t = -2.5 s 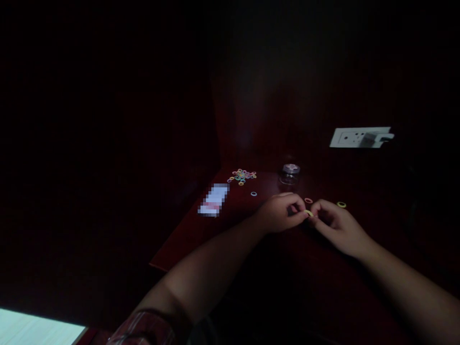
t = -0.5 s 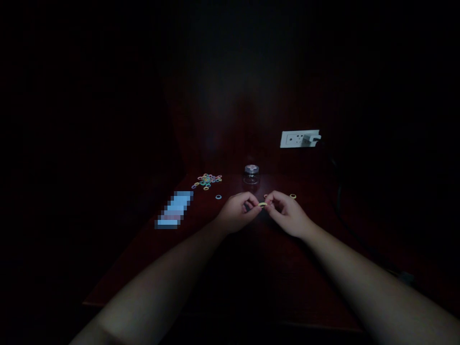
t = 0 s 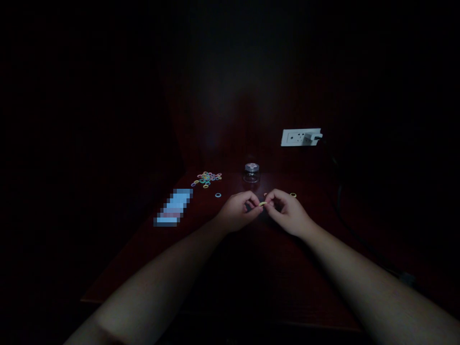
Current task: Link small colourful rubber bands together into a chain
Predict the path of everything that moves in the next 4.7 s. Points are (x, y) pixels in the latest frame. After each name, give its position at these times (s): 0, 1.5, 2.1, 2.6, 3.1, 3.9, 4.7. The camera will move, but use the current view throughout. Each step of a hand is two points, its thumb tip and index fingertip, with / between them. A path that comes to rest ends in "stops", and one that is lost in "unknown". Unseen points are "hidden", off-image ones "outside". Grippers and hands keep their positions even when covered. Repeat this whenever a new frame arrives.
left hand: (263, 209)/(259, 208) (264, 202)/(264, 208) (262, 200)/(262, 203) (261, 202)/(261, 201) stops
right hand: (265, 206)/(267, 207) (268, 202)/(263, 204) (268, 200)/(265, 195) (266, 201)/(263, 202) (266, 202)/(261, 204) (266, 202)/(262, 198) (266, 202)/(263, 200)

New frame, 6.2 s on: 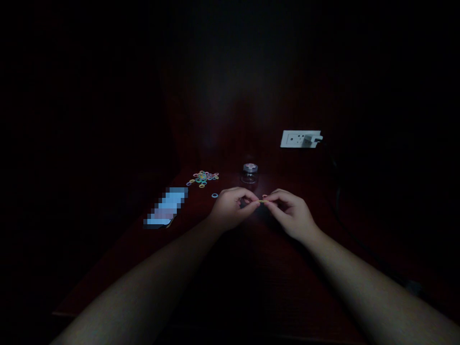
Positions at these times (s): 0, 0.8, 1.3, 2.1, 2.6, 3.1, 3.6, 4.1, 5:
right hand: (265, 203)/(263, 203) (265, 202)/(262, 202) (266, 203)/(263, 205) (263, 206)/(262, 213) (264, 204)/(265, 211) (263, 204)/(262, 207) (265, 205)/(262, 204) (263, 205)/(264, 207) (263, 205)/(264, 208)

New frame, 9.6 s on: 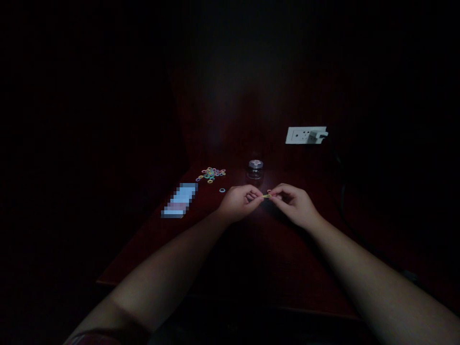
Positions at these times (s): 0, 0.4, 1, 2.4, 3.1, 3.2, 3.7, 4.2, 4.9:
right hand: (270, 198)/(269, 197) (270, 198)/(269, 199) (270, 199)/(269, 201) (272, 197)/(272, 199) (270, 199)/(270, 200) (270, 199)/(270, 199) (271, 198)/(269, 198) (267, 202)/(270, 204) (268, 203)/(271, 207)

